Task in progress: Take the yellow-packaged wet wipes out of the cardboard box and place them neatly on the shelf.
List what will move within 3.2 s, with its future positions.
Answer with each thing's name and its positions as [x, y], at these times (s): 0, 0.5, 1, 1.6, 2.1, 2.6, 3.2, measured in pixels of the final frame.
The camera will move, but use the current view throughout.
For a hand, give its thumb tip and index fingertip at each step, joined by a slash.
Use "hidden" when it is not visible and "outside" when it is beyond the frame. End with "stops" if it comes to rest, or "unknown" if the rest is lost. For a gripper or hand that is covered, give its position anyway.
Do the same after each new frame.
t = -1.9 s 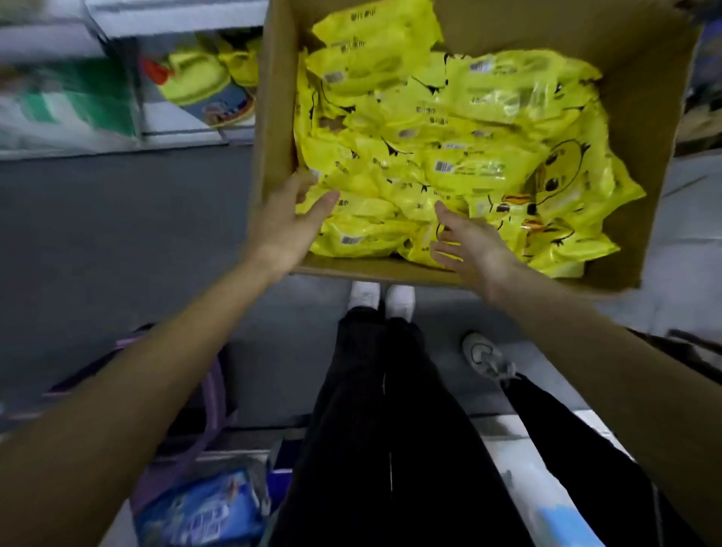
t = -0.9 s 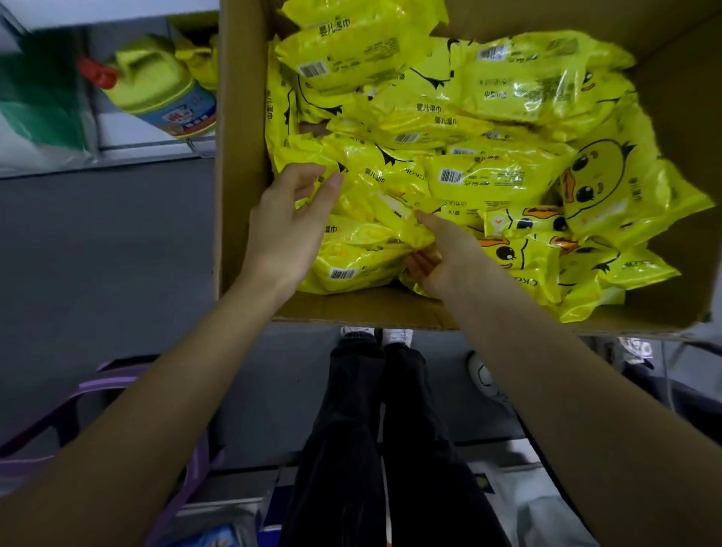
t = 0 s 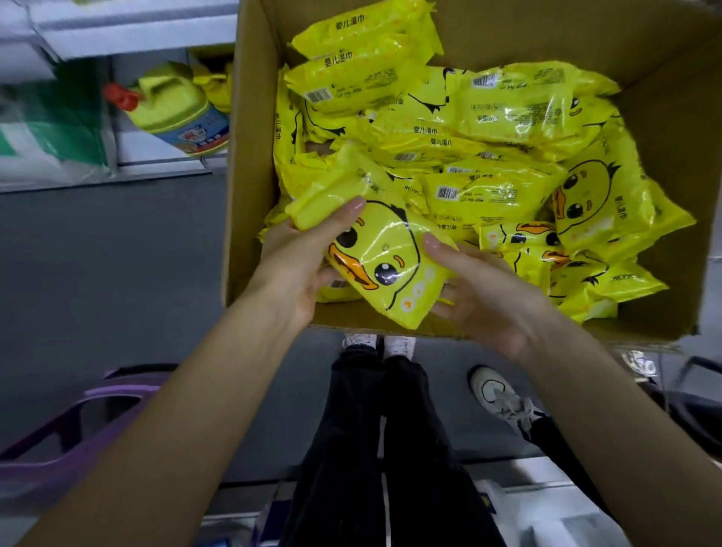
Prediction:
yellow duck wet wipes pack: [372, 242] [303, 327] [191, 256] [201, 255] [282, 244] [290, 236] hidden
yellow duck wet wipes pack: [310, 175] [310, 175] [319, 210] [341, 198] [327, 216] [367, 218] hidden
left hand: [361, 204]/[345, 201] [258, 346]/[298, 298] [147, 243]/[173, 222] [171, 233]/[182, 230] [303, 181]/[300, 189] [389, 195]/[342, 242] unknown
right hand: [422, 243]/[415, 236] [348, 307]/[335, 295] [346, 191]/[362, 194] [380, 195]/[389, 188] [356, 255]/[369, 229] [361, 295]/[359, 261] unknown

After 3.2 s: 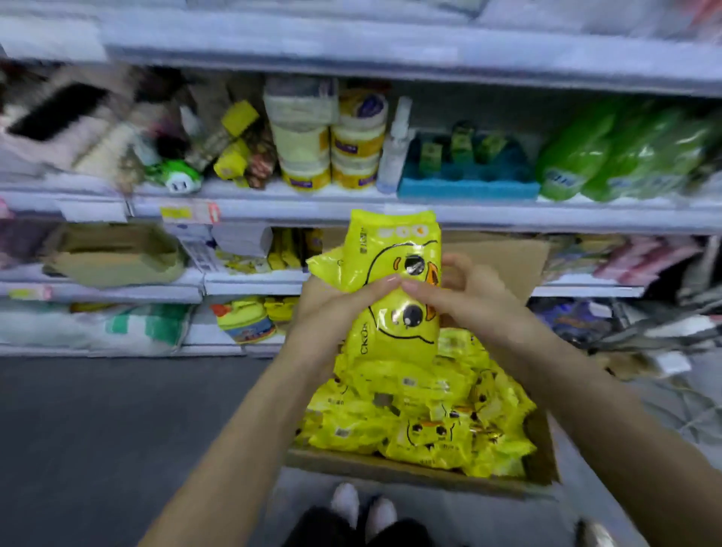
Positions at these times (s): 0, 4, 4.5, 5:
yellow duck wet wipes pack: [391, 288] outside outside outside
left hand: [400, 284]/[390, 272] outside unknown
right hand: [395, 283]/[407, 264] outside outside unknown

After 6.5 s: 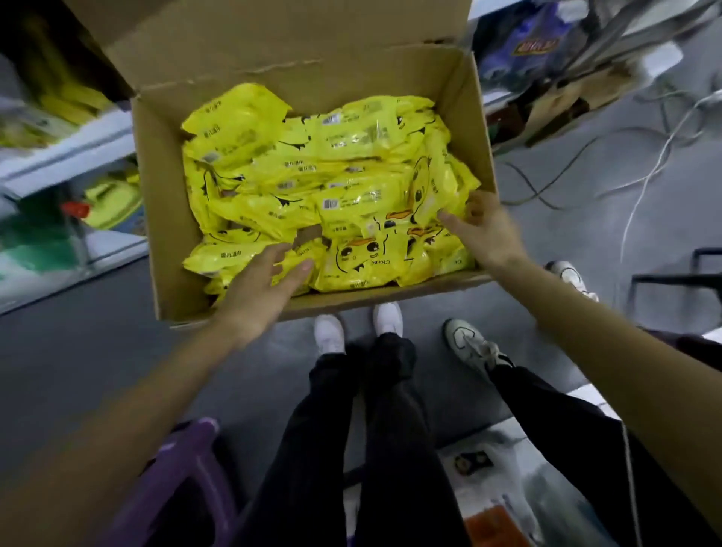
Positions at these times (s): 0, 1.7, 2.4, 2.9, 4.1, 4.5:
yellow duck wet wipes pack: hidden [272, 219] [236, 240] [176, 196] hidden hidden
yellow duck wet wipes pack: [359, 259] [359, 259] [358, 266] [299, 184] hidden hidden
left hand: [311, 259]/[295, 242] [264, 203]/[260, 209] [231, 249]/[228, 239] [173, 205]/[164, 179] unknown
right hand: [439, 211]/[467, 195] [347, 212]/[353, 217] [343, 271]/[358, 237] [275, 181]/[319, 178] unknown

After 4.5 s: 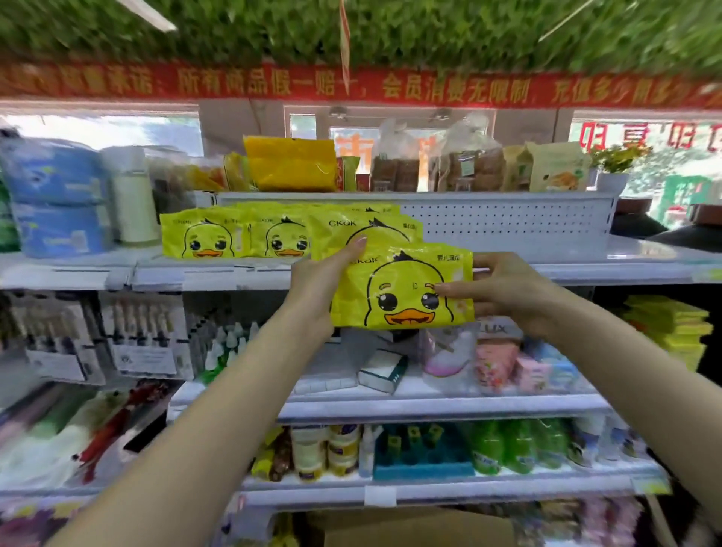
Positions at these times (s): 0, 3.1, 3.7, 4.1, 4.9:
yellow duck wet wipes pack: [403, 285] [371, 217] [371, 217] hidden hidden
left hand: [378, 220]/[335, 241] [381, 214]/[380, 192] [440, 289]/[437, 248] [422, 465]/[418, 409] outside
right hand: [435, 293]/[434, 279] [407, 223]/[417, 215] [444, 306]/[446, 261] [444, 467]/[436, 408] outside

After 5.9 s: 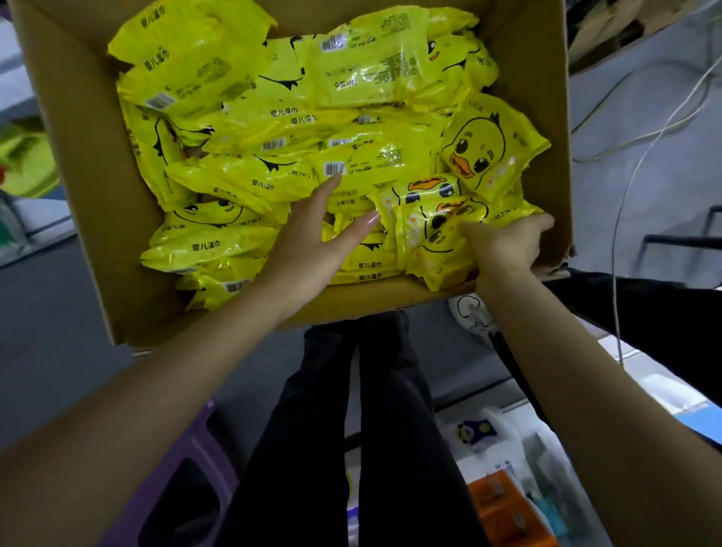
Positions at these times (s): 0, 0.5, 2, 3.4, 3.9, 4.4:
yellow duck wet wipes pack: [463, 239] [370, 247] [360, 257] [77, 377] hidden hidden
yellow duck wet wipes pack: [487, 147] [487, 147] [487, 147] [437, 295] hidden hidden
left hand: [373, 208]/[342, 166] [371, 208]/[370, 222] [343, 227]/[323, 220] [25, 351]/[94, 248] unknown
right hand: [459, 218]/[517, 215] [383, 241]/[399, 206] [397, 213]/[400, 212] [511, 355]/[461, 253] unknown

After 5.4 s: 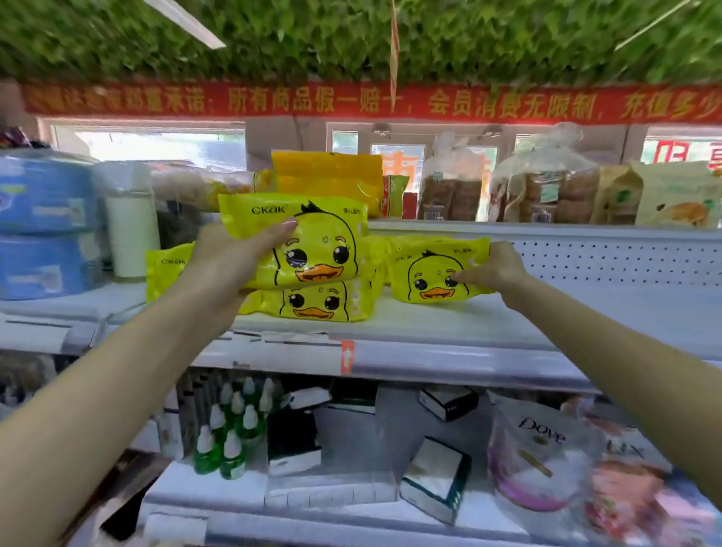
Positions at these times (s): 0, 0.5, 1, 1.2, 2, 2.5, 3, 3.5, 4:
yellow duck wet wipes pack: [296, 240] [328, 219] [351, 204] [410, 201] [426, 270] [426, 265] [426, 265] hidden hidden
yellow duck wet wipes pack: [440, 270] [426, 268] [425, 267] [425, 267] hidden hidden hidden hidden hidden
right hand: [446, 278]/[464, 267] [436, 272]/[469, 274] [454, 248]/[481, 242] [467, 197]/[445, 215] [440, 276]/[466, 280] [463, 283]/[494, 257] [523, 330]/[542, 266] outside/[555, 494] outside

